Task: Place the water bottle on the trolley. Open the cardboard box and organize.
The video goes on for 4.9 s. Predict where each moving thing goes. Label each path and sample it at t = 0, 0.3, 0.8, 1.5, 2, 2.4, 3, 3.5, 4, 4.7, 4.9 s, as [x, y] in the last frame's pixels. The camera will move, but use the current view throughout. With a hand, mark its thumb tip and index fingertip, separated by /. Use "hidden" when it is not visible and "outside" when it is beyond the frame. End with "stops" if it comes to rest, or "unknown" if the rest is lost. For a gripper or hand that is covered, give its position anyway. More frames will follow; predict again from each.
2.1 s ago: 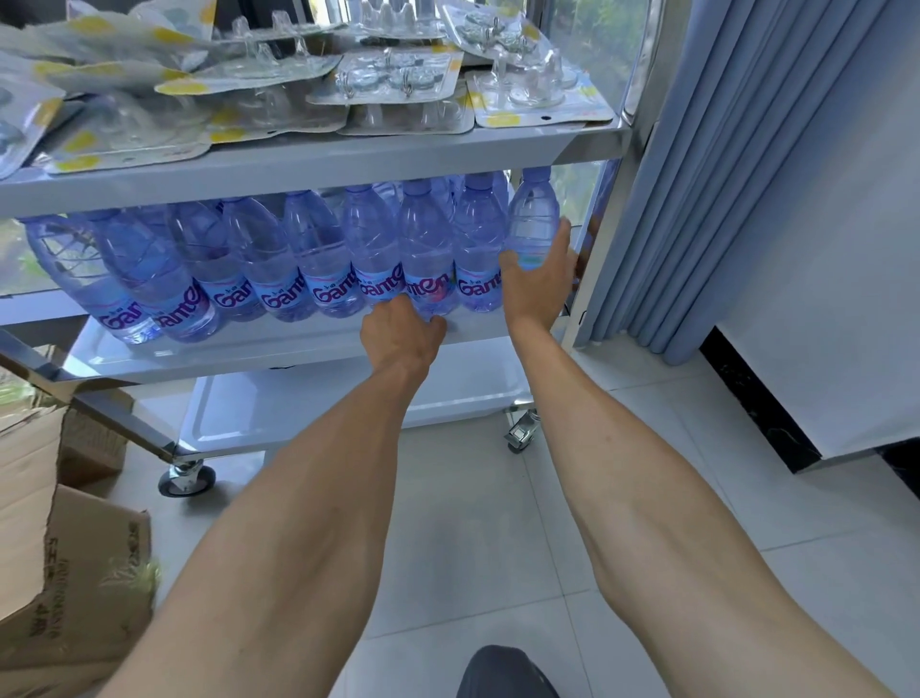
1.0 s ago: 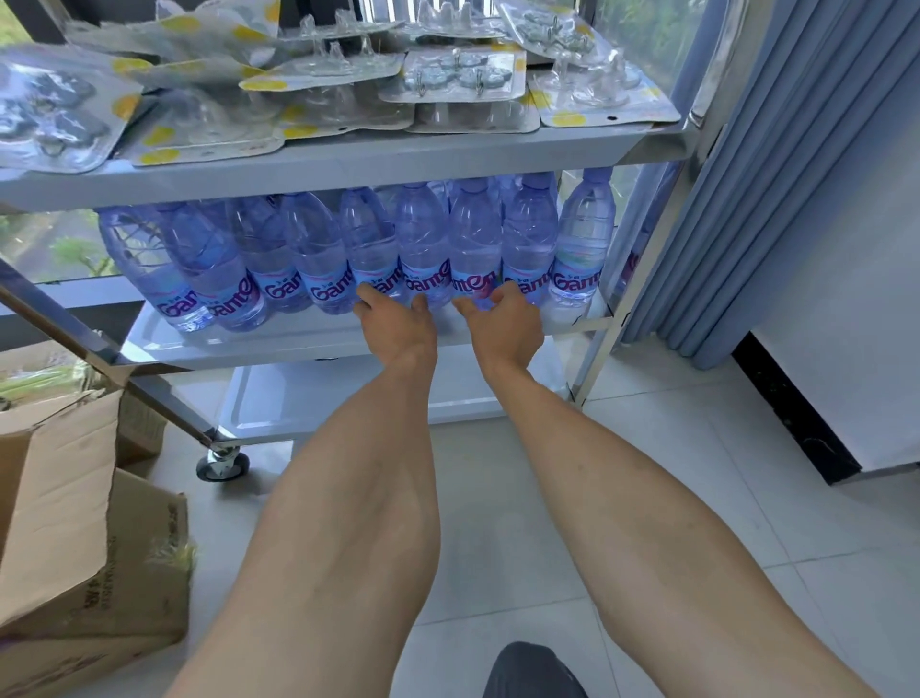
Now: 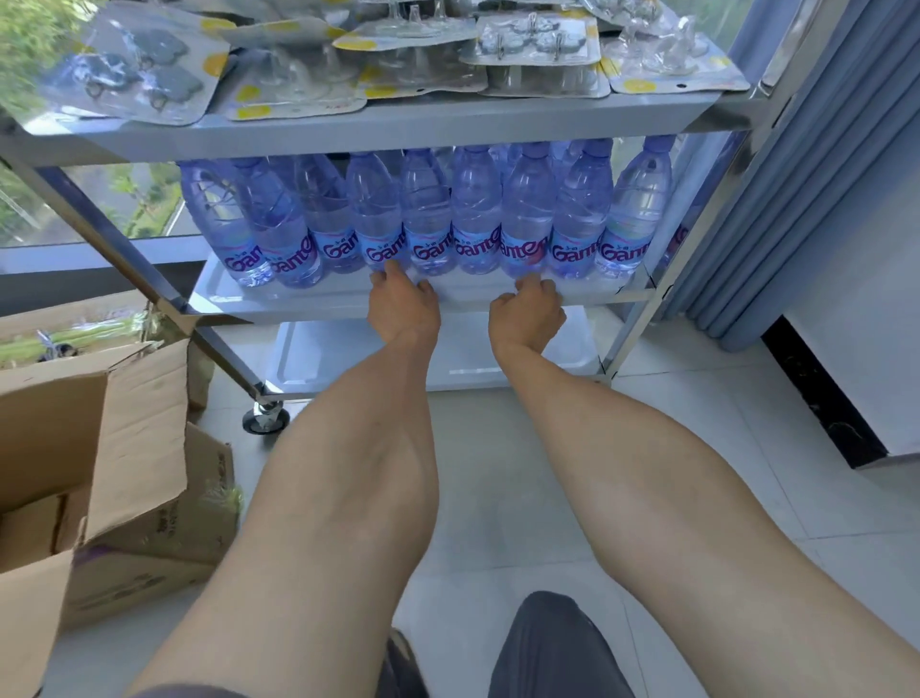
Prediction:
large cardboard laundry detergent box: [86, 496] [86, 496] [86, 496] [86, 496] [86, 496] [86, 496] [54, 523] [75, 529] outside outside outside
left hand: [418, 281]/[396, 267] [383, 341]/[355, 320] [190, 282]/[170, 252] unknown
right hand: [516, 296]/[523, 285] [459, 342]/[476, 312] [356, 283]/[373, 255] unknown

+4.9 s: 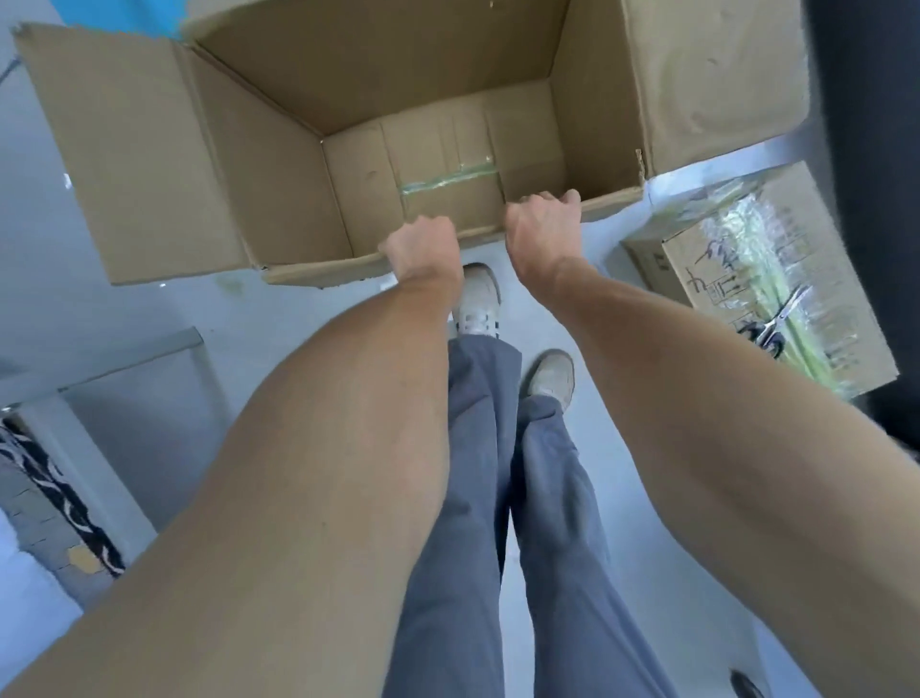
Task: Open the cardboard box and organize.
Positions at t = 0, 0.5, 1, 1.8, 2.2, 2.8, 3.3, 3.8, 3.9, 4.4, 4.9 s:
large cardboard laundry detergent box: [424, 137] [450, 125] [455, 111] [455, 111] [455, 111] [455, 111] [455, 111] [455, 111] [455, 111] [455, 111] [451, 122]
black-handled scissors: [773, 327] [773, 327] [773, 327] [773, 327] [803, 280] [585, 69] [398, 240] [451, 164] [446, 156] [477, 188] [451, 233]
left hand: [423, 255]/[441, 254] [481, 226]/[475, 212] [733, 126]/[749, 83] [717, 277]/[744, 253] [772, 257]/[775, 240] [549, 116]/[538, 142] [365, 241]/[379, 236] [420, 185]/[418, 193] [424, 188]/[422, 193] [464, 209]/[466, 198] [336, 299]/[307, 301]
right hand: [533, 236]/[516, 235] [534, 246]/[531, 224] [782, 216]/[800, 185] [763, 346]/[792, 318] [801, 303]/[798, 307] [587, 85]/[580, 103] [406, 236]/[405, 221] [456, 180]/[455, 165] [467, 169]/[471, 160] [453, 170]/[476, 184] [477, 242]/[464, 225]

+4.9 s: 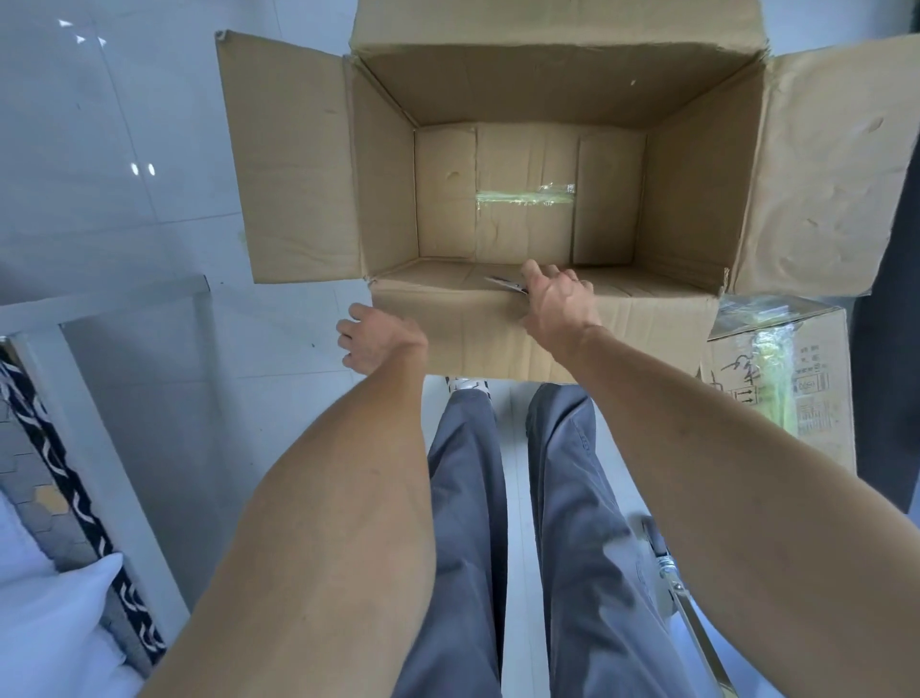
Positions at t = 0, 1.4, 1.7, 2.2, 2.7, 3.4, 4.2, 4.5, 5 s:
large cardboard laundry detergent box: [546, 180] [511, 208] [527, 207] [534, 223] [568, 227] outside outside outside outside
black-handled scissors: [515, 288] [621, 278] [469, 156] [544, 285] [581, 129] [638, 18] [429, 9] [392, 67] [328, 23]
left hand: [389, 325]/[358, 317] [463, 324]/[436, 309] [494, 335]/[481, 327] [362, 207]/[333, 157] [459, 248]/[409, 212] [469, 229]/[485, 184] [422, 90]/[421, 78] [381, 102]/[401, 97] [281, 92]/[287, 97]
right hand: [542, 308]/[532, 287] [590, 309]/[606, 295] [500, 214]/[493, 169] [545, 333]/[568, 301] [570, 143]/[570, 159] [644, 56]/[647, 43] [461, 35]/[448, 40] [439, 52]/[439, 24] [398, 37]/[380, 46]

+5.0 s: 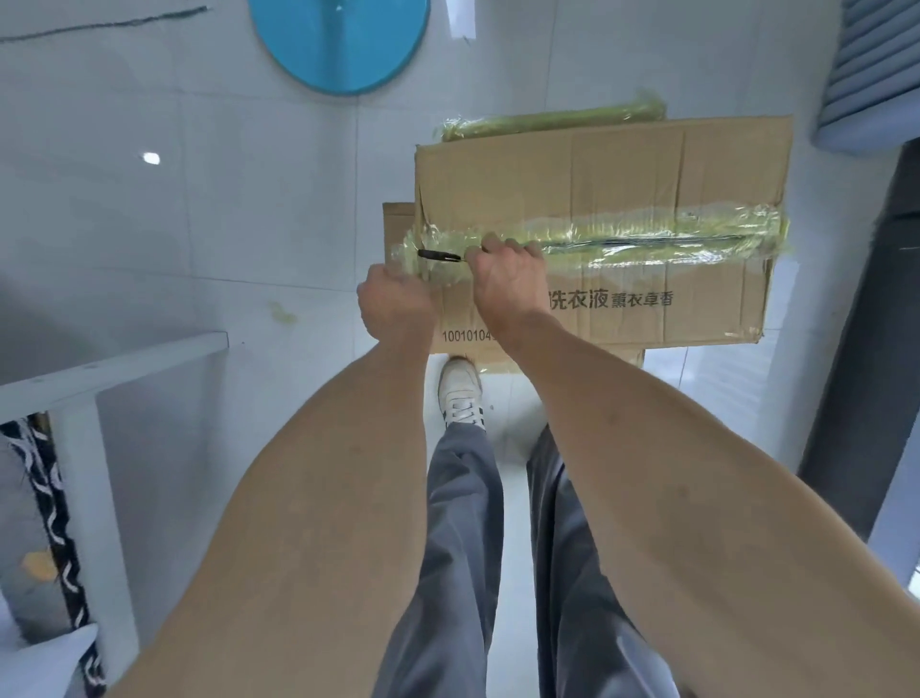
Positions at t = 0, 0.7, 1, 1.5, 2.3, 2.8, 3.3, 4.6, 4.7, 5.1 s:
large cardboard laundry detergent box: [597, 242] [605, 239] [608, 239] [605, 243] [625, 243] [616, 244] [611, 240] [632, 243] stops
black-handled scissors: [453, 258] [442, 246] [438, 257] [435, 265] [572, 246] [619, 252] [713, 245] [772, 281] [769, 280] [701, 283]
left hand: [388, 275]/[387, 269] [428, 271]/[413, 256] [424, 265]/[417, 264] [417, 278]/[420, 267] [559, 276]/[525, 238] [562, 275]/[518, 250] [561, 269]/[513, 240] [712, 290]/[714, 309] [703, 296]/[708, 305] [670, 283]/[678, 298]
right hand: [504, 272]/[483, 267] [489, 254]/[472, 249] [480, 256]/[465, 253] [474, 260]/[461, 258] [607, 242]/[598, 255] [659, 259]/[652, 272] [751, 256]/[736, 247] [771, 289]/[765, 295] [772, 287]/[763, 295] [778, 287]/[801, 264]

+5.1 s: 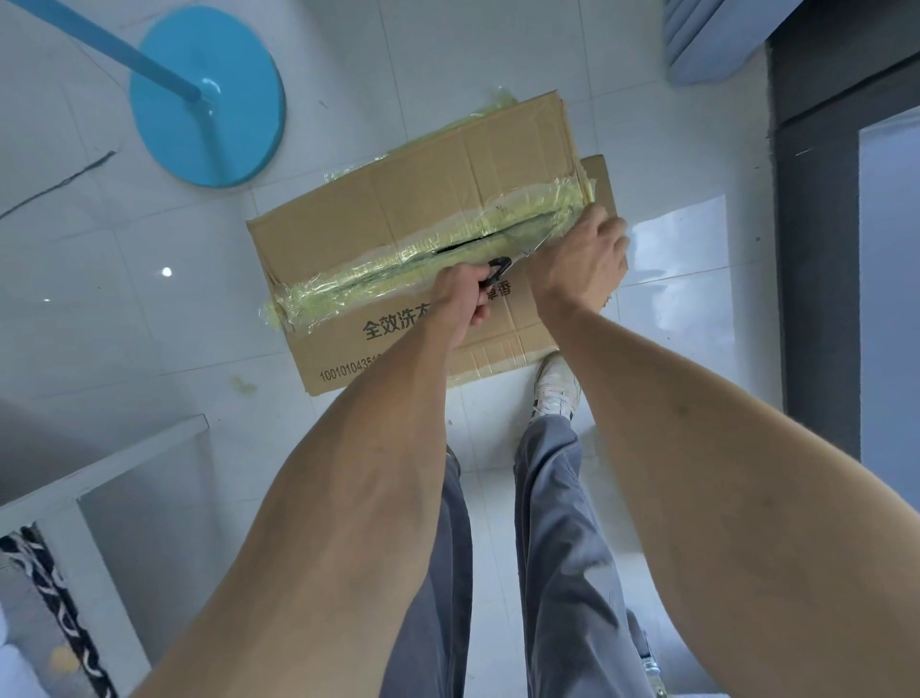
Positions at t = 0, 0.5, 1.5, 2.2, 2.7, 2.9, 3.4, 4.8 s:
large cardboard laundry detergent box: [428, 252] [427, 246] [440, 253] [434, 249] [434, 249] [434, 249] [434, 249] [448, 236]
black-handled scissors: [503, 268] [479, 247] [564, 217] [636, 214] [546, 273] [534, 281] [554, 295] [589, 248]
left hand: [484, 275]/[492, 287] [428, 246]/[444, 262] [538, 277]/[485, 248] [586, 245]/[600, 261] [518, 294]/[522, 287] [510, 305]/[515, 301] [467, 306]/[481, 303] [492, 225]/[476, 176]
right hand: [565, 252]/[584, 224] [513, 251]/[510, 249] [623, 213]/[601, 219] [637, 220]/[651, 205] [596, 255]/[589, 246] [562, 273]/[565, 267] [556, 309]/[573, 295] [591, 288]/[591, 265]

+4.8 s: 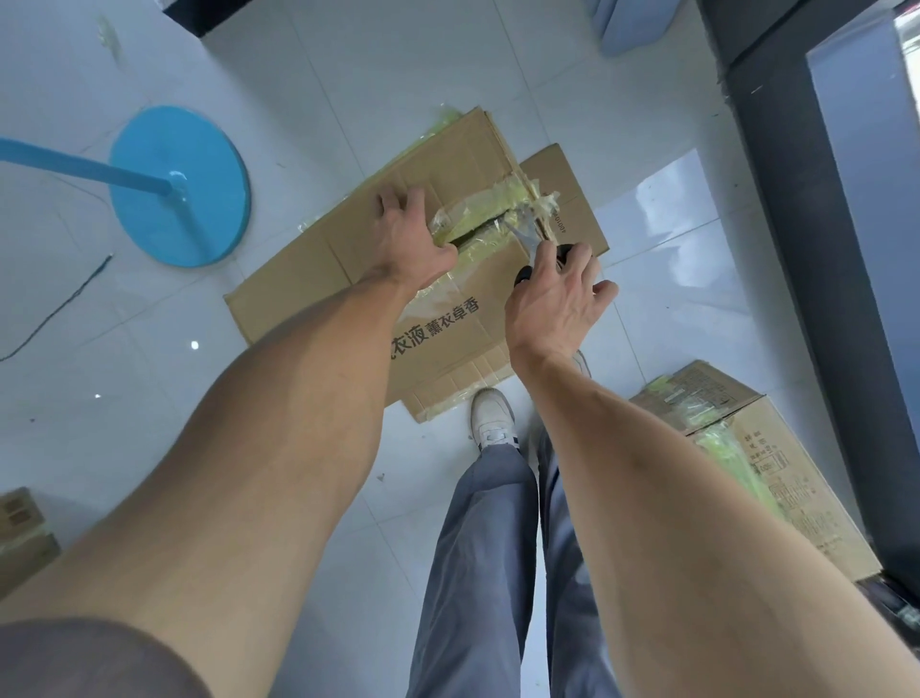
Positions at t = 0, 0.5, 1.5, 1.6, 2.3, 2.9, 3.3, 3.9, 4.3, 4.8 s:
black-handled scissors: [536, 250] [529, 253] [531, 244] [533, 245] [528, 225] [528, 235] [529, 225] [625, 211] [519, 237] [524, 246]
left hand: [442, 249]/[416, 205] [445, 257]/[426, 220] [436, 240]/[425, 222] [435, 239]/[423, 222] [435, 234]/[420, 221] [431, 228]/[415, 215] [434, 239]/[418, 219] [441, 242]/[439, 219] [445, 223]/[431, 208] [467, 257]/[434, 191]
right hand: [548, 289]/[543, 266] [529, 292]/[533, 273] [557, 267]/[544, 250] [551, 276]/[545, 250] [535, 256]/[540, 228] [529, 268]/[545, 258] [532, 247]/[543, 233] [622, 207]/[638, 203] [516, 259]/[536, 239] [532, 265]/[535, 255]

